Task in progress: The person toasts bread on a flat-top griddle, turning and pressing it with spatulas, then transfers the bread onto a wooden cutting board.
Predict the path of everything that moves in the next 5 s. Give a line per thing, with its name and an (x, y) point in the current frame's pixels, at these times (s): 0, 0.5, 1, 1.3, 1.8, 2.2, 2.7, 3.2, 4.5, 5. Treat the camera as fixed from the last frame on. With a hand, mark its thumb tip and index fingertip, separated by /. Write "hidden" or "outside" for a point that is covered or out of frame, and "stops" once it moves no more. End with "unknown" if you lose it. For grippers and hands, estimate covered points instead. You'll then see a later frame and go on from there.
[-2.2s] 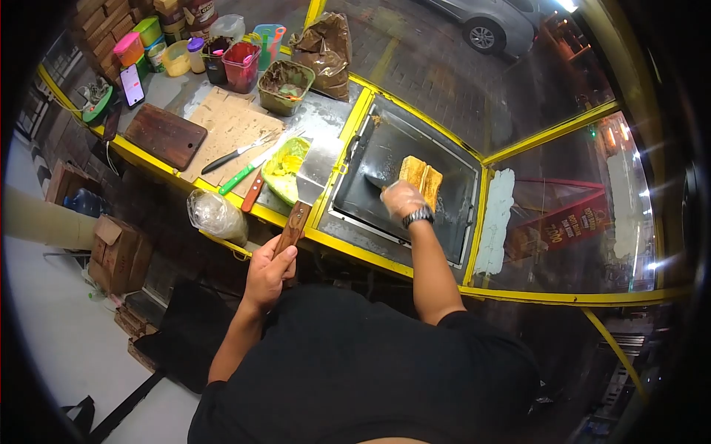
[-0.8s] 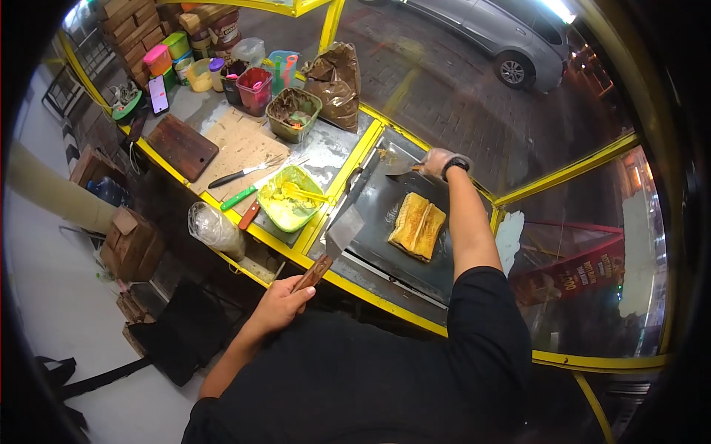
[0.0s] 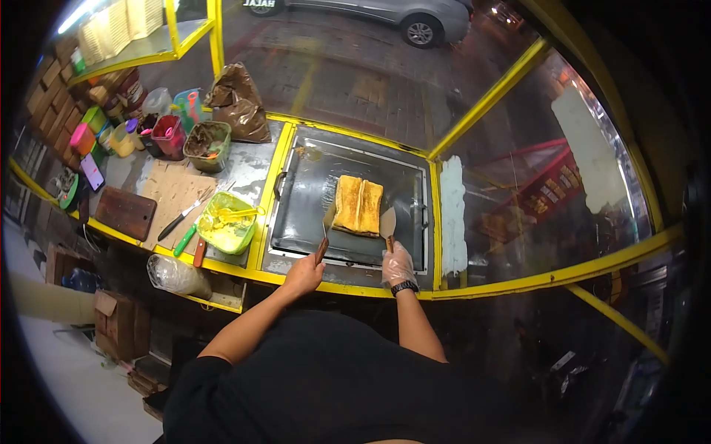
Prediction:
toasted bread loaf: (358, 205) (366, 207) (365, 207) (363, 210) (373, 202) (368, 200) (365, 198) (364, 201) (367, 213) (361, 211)
long spatula with dark wooden handle: (325, 234) (342, 255) (355, 251) (326, 223) (349, 225) (341, 226) (340, 224) (322, 239) (336, 242) (318, 245)
wide scraper with light wooden handle: (389, 231) (393, 198) (406, 186) (392, 233) (397, 215) (391, 216) (389, 215) (397, 249) (397, 231) (359, 206)
left hand: (323, 264)/(317, 264) (337, 287)/(326, 285) (347, 279)/(341, 273) (322, 254)/(312, 252) (349, 254)/(339, 254) (342, 257)/(332, 258) (343, 252)/(333, 253) (318, 265)/(318, 275) (337, 273)/(329, 276) (318, 274)/(315, 283)
right hand: (389, 251)/(393, 249) (397, 210)/(400, 210) (409, 204)/(409, 203) (392, 254)/(397, 248) (397, 241)/(401, 230) (390, 240)/(398, 228) (386, 239)/(388, 230) (398, 265)/(396, 269) (405, 250)/(406, 246) (364, 163)/(364, 164)

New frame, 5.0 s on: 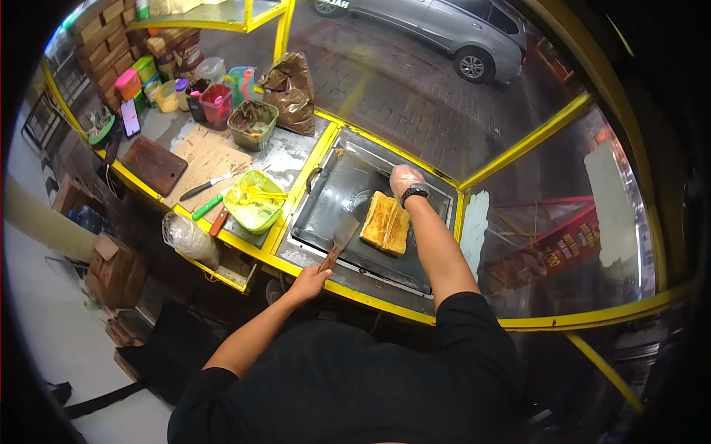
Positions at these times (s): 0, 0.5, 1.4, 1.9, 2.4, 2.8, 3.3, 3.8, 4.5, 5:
toasted bread loaf: (386, 223) (386, 223) (386, 223) (389, 220) (374, 211) (381, 211) (384, 213) (386, 213) (400, 185) (389, 212)
long spatula with dark wooden handle: (338, 244) (331, 240) (334, 234) (344, 244) (378, 245) (339, 213) (343, 236) (360, 232) (392, 166) (362, 224)
wide scraper with light wooden handle: (386, 217) (353, 183) (423, 206) (419, 222) (371, 189) (429, 237) (412, 231) (385, 264) (420, 194) (387, 258)
left hand: (331, 272)/(325, 280) (318, 263)/(314, 268) (323, 261)/(315, 263) (331, 273)/(322, 273) (367, 267)/(359, 265) (330, 241)/(322, 242) (330, 261)/(321, 262) (339, 246)/(334, 242) (376, 167)/(377, 162) (338, 242)/(329, 240)
right hand: (400, 177)/(399, 178) (369, 182)/(370, 185) (429, 225)/(432, 219) (418, 238)/(423, 240) (390, 203)/(392, 202) (425, 255)/(431, 259) (409, 252)/(413, 241) (390, 283)/(387, 288) (429, 187)/(429, 187) (396, 274)/(391, 275)

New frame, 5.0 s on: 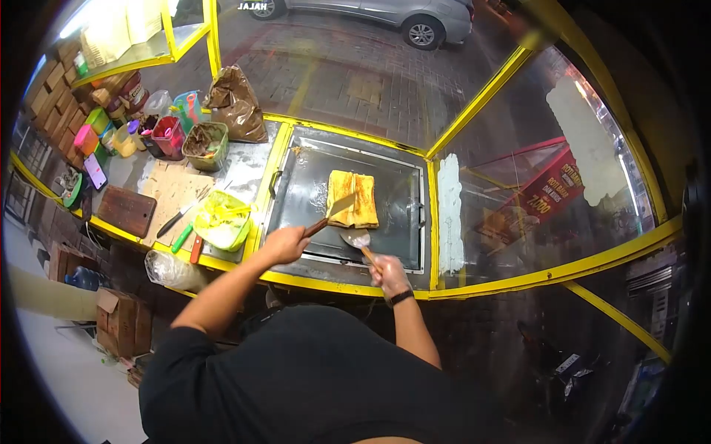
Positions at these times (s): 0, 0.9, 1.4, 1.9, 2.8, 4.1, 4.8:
toasted bread loaf: (352, 199) (335, 188) (338, 193) (341, 191) (343, 192) (356, 197) (352, 212)
long spatula with dark wooden handle: (328, 216) (308, 211) (318, 233) (316, 213) (306, 230) (325, 216) (311, 238)
wide scraper with light wooden handle: (362, 244) (372, 207) (366, 205) (360, 222) (385, 203) (372, 216) (397, 256)
left hand: (308, 241)/(299, 240) (305, 240)/(302, 244) (315, 260)/(309, 265) (311, 236)/(304, 237) (304, 255)/(297, 259) (317, 241)/(309, 240) (299, 273)/(292, 268)
right hand: (375, 258)/(371, 260) (378, 232)/(378, 226) (368, 232)/(367, 226) (368, 245)/(369, 240) (392, 225)/(391, 220) (370, 229)/(376, 234) (409, 264)/(410, 267)

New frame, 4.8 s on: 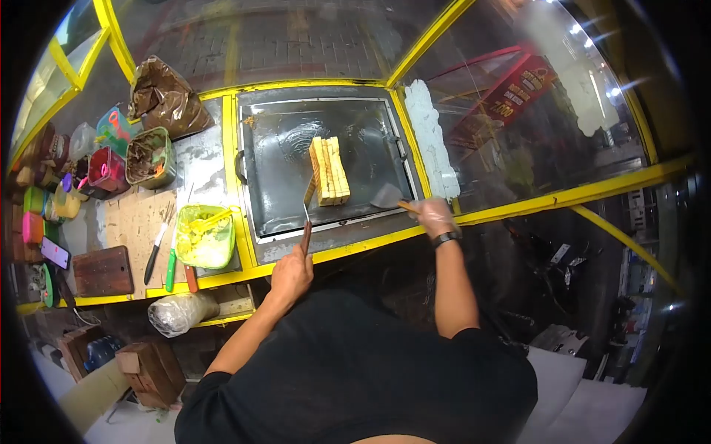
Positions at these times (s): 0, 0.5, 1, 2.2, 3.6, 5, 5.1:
long spatula with dark wooden handle: (308, 216) (324, 211) (329, 213) (328, 213) (362, 191) (319, 218) (316, 219)
wide scraper with light wooden handle: (396, 201) (396, 129) (393, 119) (376, 122) (327, 129) (373, 199) (374, 195)
left hand: (311, 258)/(300, 255) (334, 252)/(322, 249) (341, 252)/(330, 254) (340, 251)/(329, 255) (365, 220)/(356, 222) (328, 254)/(321, 257) (323, 255)/(319, 258)
right hand: (410, 207)/(412, 208) (411, 121)/(417, 116) (408, 105)/(414, 99) (391, 108)/(399, 104) (352, 144)/(359, 143) (398, 220)/(406, 222) (410, 190)/(416, 195)

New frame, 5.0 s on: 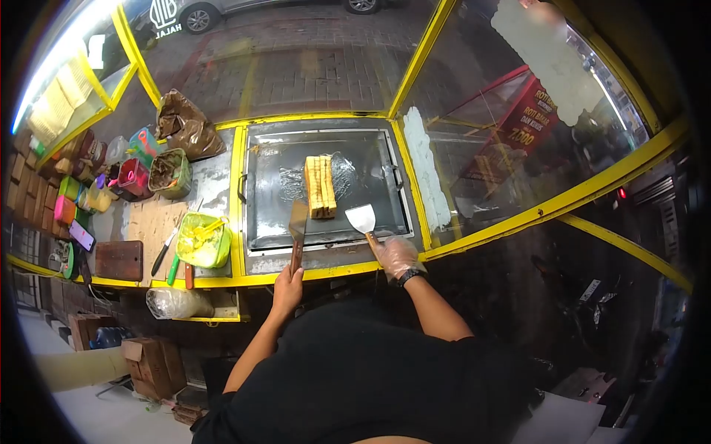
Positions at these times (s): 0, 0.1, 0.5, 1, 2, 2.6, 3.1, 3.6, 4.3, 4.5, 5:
toasted bread loaf: (320, 186) (320, 186) (320, 186) (320, 186) (320, 186) (320, 186) (320, 186) (326, 187) (333, 180) (321, 175) (327, 172)
long spatula with dark wooden handle: (298, 235) (297, 237) (301, 234) (301, 234) (302, 238) (299, 240) (303, 230) (309, 231) (327, 233) (344, 213) (282, 196)
wide scraper with light wooden handle: (366, 226) (368, 222) (368, 222) (368, 222) (368, 222) (368, 222) (369, 218) (373, 211) (350, 169) (329, 147) (360, 185)
left hand: (301, 269)/(298, 273) (299, 271)/(298, 274) (304, 270)/(301, 273) (305, 271)/(300, 274) (307, 273)/(301, 276) (303, 273)/(299, 276) (308, 265)/(301, 268) (314, 267)/(305, 269) (327, 266)/(323, 263) (346, 238)/(340, 240) (289, 223)/(283, 225)
right hand: (379, 245)/(390, 248) (395, 216)/(403, 221) (401, 173)/(403, 173) (399, 173)/(402, 173) (399, 173)/(401, 174) (396, 178)/(404, 179) (382, 237)/(396, 236) (368, 240)/(372, 244) (355, 182)/(359, 182) (339, 166)/(343, 164) (362, 204)/(364, 208)

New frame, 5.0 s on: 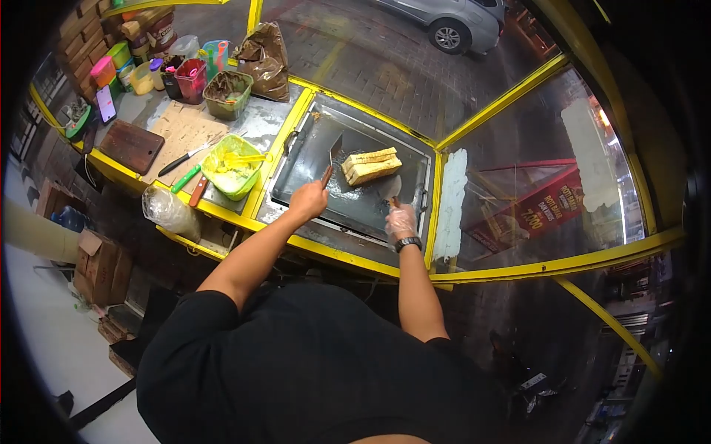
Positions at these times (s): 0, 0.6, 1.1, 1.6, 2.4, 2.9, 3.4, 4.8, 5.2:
toasted bread loaf: (371, 166) (383, 174) (383, 174) (366, 179) (365, 179) (365, 179) (365, 179) (369, 174) (368, 174)
long spatula with dark wooden handle: (331, 164) (355, 209) (361, 193) (345, 205) (341, 198) (341, 190) (338, 197) (346, 199) (343, 205)
wide scraper with light wooden handle: (391, 192) (394, 199) (397, 191) (379, 199) (413, 183) (377, 143) (354, 127) (381, 195) (376, 204)
left hand: (326, 191)/(318, 191) (343, 242)/(334, 239) (352, 222)/(345, 220) (336, 240)/(328, 237) (332, 230)/(321, 229) (329, 222)/(320, 222) (329, 231)/(320, 231) (335, 238)/(328, 236) (330, 241)/(322, 236)
right hand: (391, 207)/(390, 212) (387, 217)/(390, 221) (392, 209)/(394, 211) (378, 219)/(379, 221) (428, 181)/(434, 181) (396, 130)/(406, 127) (361, 112)/(368, 105) (377, 214)/(382, 213) (367, 220)/(374, 221)

